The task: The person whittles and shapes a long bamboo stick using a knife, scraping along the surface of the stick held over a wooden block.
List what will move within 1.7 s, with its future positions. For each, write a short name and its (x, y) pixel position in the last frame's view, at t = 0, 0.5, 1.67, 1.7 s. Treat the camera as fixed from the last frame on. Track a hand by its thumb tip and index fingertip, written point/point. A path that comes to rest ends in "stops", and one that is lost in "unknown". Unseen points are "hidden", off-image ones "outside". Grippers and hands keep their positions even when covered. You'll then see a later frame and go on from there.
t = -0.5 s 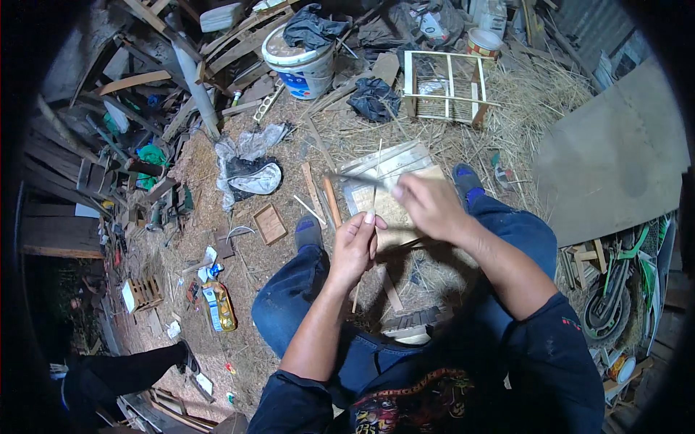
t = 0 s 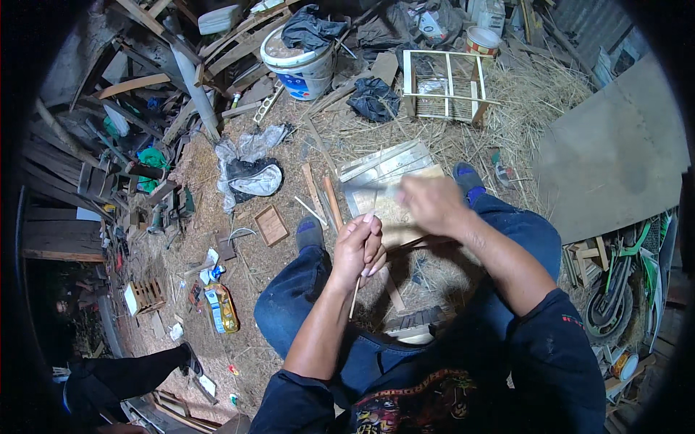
long thin bamboo stick: (369, 225) (368, 230) (389, 195) (394, 193)
dark curved knife: (384, 191) (369, 214) (415, 172) (422, 169)
left hand: (366, 214)/(376, 231) (362, 216)/(372, 231) (336, 195)/(350, 197) (336, 194)/(350, 196)
right hand: (398, 193)/(414, 192) (381, 217)/(395, 213) (423, 199)/(433, 189) (429, 196)/(439, 186)

